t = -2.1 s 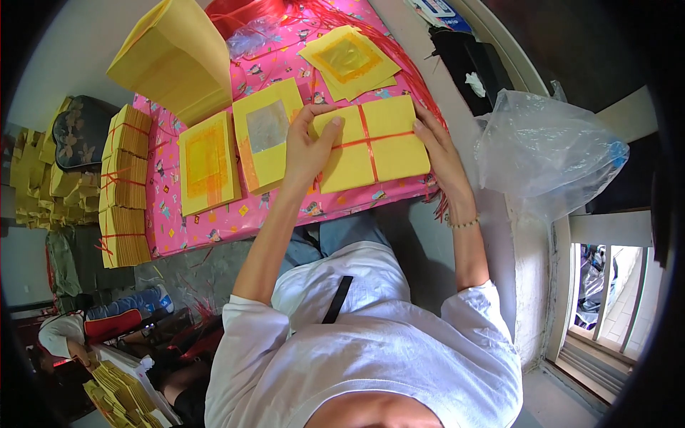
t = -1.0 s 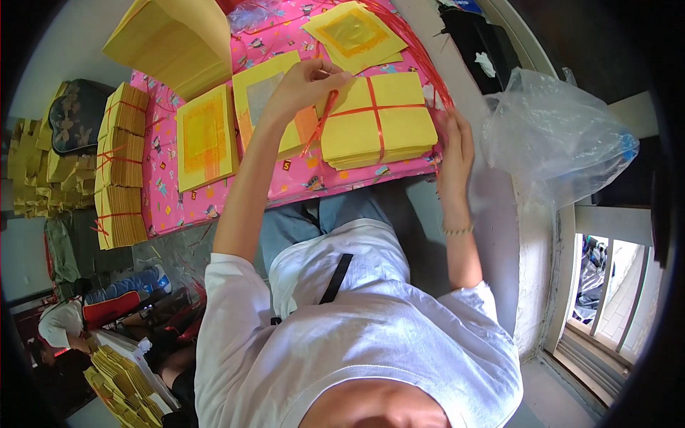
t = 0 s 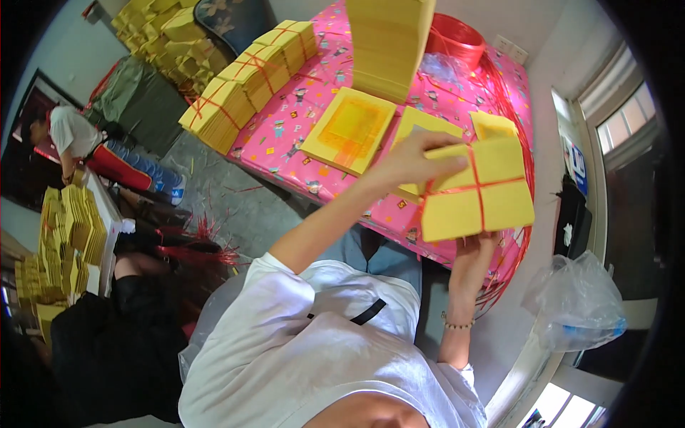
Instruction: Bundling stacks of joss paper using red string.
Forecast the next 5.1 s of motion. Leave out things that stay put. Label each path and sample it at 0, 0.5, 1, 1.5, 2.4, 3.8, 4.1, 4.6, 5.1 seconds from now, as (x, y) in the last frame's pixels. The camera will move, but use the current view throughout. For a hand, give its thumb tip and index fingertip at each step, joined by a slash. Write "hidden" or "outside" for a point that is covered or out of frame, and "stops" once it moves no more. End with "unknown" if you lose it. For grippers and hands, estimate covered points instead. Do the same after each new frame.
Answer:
yellow joss paper bundle tied with red string: (477, 189) (263, 115) (257, 132) (288, 94) (319, 55) stops
yellow joss paper sheets with silver foil: (423, 128) (423, 128) (423, 128) (423, 128) (423, 128) (425, 156) (424, 157) (425, 156) (440, 143)
left hand: (462, 167)/(460, 148) (233, 118)/(235, 109) (237, 144)/(242, 146) (275, 99)/(276, 107) (295, 59)/(304, 72) (407, 187)/(407, 181) (409, 186)/(407, 181) (409, 189)/(407, 180) (410, 156)/(419, 147)
right hand: (483, 231)/(490, 215) (303, 132)/(295, 125) (326, 160)/(320, 148) (430, 224)/(434, 210) (427, 218)/(439, 205) (442, 201)/(444, 197) (443, 198)/(445, 197) (443, 198)/(446, 195) (451, 176)/(474, 159)

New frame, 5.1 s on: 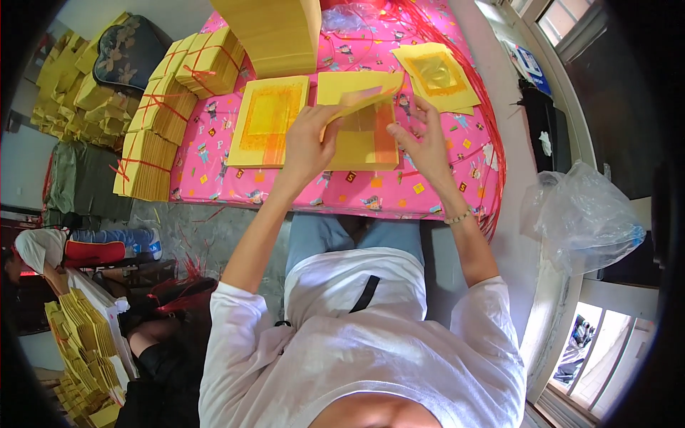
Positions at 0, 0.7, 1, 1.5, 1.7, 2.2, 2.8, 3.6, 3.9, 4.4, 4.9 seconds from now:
yellow joss paper sheets with silver foil: (362, 98) (366, 111) (365, 114) (373, 124) (374, 128) (374, 129) (374, 129) (378, 139) (377, 148) (366, 170) (363, 177)
left hand: (335, 125)/(340, 111) (348, 122)/(330, 90) (355, 125)/(349, 101) (364, 115)/(362, 104) (361, 115)/(364, 107) (362, 118)/(364, 105) (360, 121)/(363, 107) (363, 130)/(357, 109) (358, 141)/(354, 121) (350, 154)/(348, 134) (351, 162)/(349, 141)
right hand: (389, 128)/(408, 99) (363, 135)/(377, 99) (365, 133)/(373, 105) (384, 120)/(381, 108) (384, 122)/(380, 114) (383, 126)/(380, 114) (382, 129)/(380, 113) (377, 147)/(384, 117) (396, 136)/(389, 127) (400, 137)/(395, 140) (388, 168)/(381, 170)

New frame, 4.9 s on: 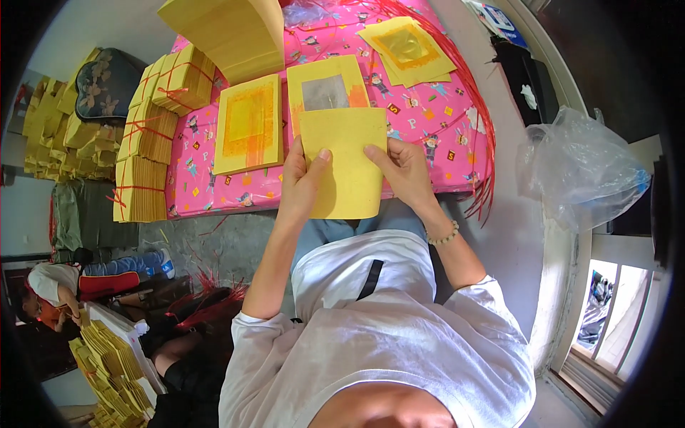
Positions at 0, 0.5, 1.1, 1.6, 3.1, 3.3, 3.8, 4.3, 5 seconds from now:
yellow joss paper sheets with silver foil: (344, 162) (339, 152) (326, 144) (370, 184) (423, 111) stops
yellow joss paper sheets with silver foil: (326, 92) (326, 92) (326, 92) (326, 92) (322, 108) (321, 107) (320, 107) (315, 100) (328, 103)
left hand: (328, 148)/(324, 129) (323, 141)/(316, 120) (308, 141)/(298, 125) (357, 170)/(352, 151) (330, 145)/(326, 143) (330, 145)/(325, 143) (330, 144)/(324, 142) (337, 138)/(332, 125) (326, 128)/(322, 106)
right hand: (368, 149)/(363, 152) (366, 161)/(367, 169) (371, 170)/(367, 170) (401, 150)/(394, 149) (377, 143)/(375, 130) (374, 139)/(377, 133) (374, 135)/(375, 131) (368, 119)/(370, 114) (349, 133)/(355, 86)

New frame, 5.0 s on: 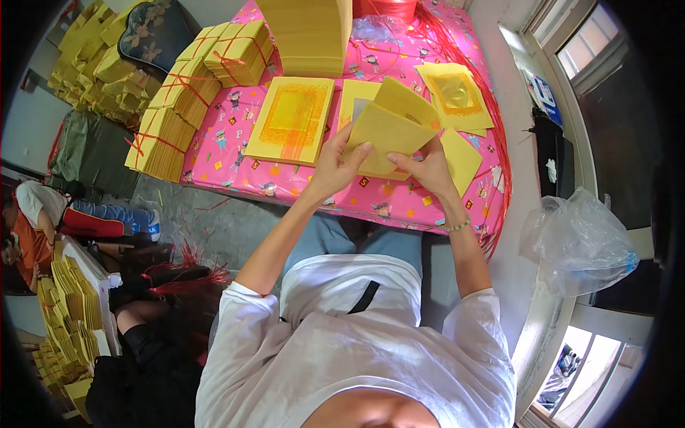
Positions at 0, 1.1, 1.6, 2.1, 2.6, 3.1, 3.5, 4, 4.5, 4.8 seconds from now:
yellow joss paper sheets with silver foil: (392, 126) (412, 145) (415, 148) (419, 157) (425, 162) (425, 172) (419, 176) (457, 157) (467, 156) (463, 180)
left hand: (372, 147)/(373, 125) (405, 130)/(409, 126) (407, 135)/(412, 128) (406, 149)/(405, 131) (404, 160)/(407, 141) (402, 162)/(404, 144) (398, 160)/(401, 143) (434, 134)/(436, 121) (445, 136)/(446, 124) (445, 153)/(448, 139)
right hand: (391, 158)/(407, 116) (428, 141)/(424, 131) (430, 145)/(424, 131) (426, 158)/(428, 139) (428, 168)/(431, 150) (448, 148)/(443, 147) (439, 158)/(429, 165) (461, 161)/(451, 160) (459, 184)/(450, 185) (483, 169)/(473, 169)

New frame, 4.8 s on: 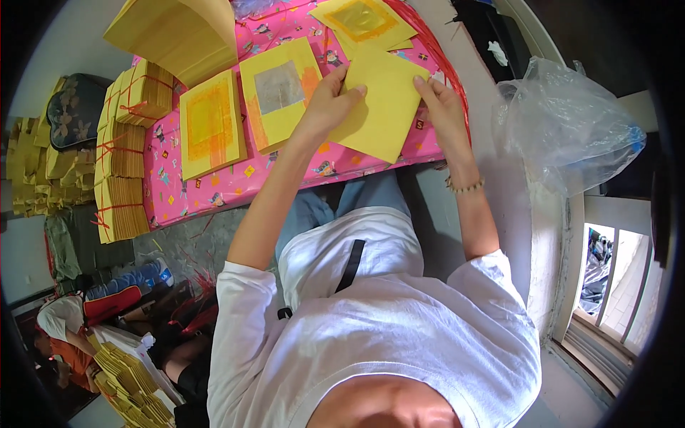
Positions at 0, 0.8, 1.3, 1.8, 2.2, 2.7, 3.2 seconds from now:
yellow joss paper sheets with silver foil: (379, 105) (384, 96) (385, 97) (360, 86) stops
left hand: (361, 83)/(361, 67) (374, 86)/(359, 75) (373, 87)/(361, 67) (306, 131)/(299, 112) (304, 133)/(300, 124) (303, 126)/(297, 124) (302, 125)/(296, 123)
right hand: (413, 81)/(404, 86) (405, 86)/(409, 90) (405, 90)/(419, 86) (360, 95)/(361, 81) (337, 121)/(333, 108) (331, 114)/(333, 105) (330, 112)/(333, 106)

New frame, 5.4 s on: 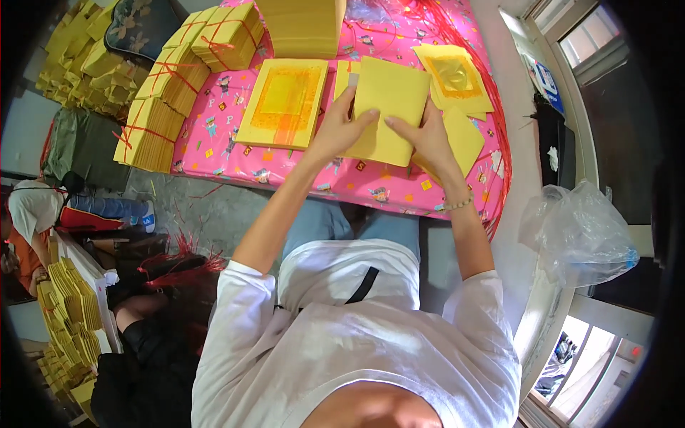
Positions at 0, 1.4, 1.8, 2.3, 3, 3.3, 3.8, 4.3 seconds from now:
yellow joss paper sheets with silver foil: (387, 111) (391, 120) (394, 126) (396, 144) (388, 151) (391, 150) (399, 142) (427, 153)
left hand: (377, 109)/(372, 90) (386, 110)/(384, 107) (386, 120)/(382, 104) (385, 142)/(382, 116) (378, 144)/(377, 120) (382, 141)/(382, 119) (393, 137)/(387, 108) (419, 141)/(417, 125)
right hand: (388, 118)/(400, 94) (399, 116)/(393, 111) (395, 128)/(401, 109) (424, 123)/(417, 113) (415, 151)/(410, 153) (412, 157)/(406, 153) (413, 174)/(408, 165) (450, 166)/(445, 165)

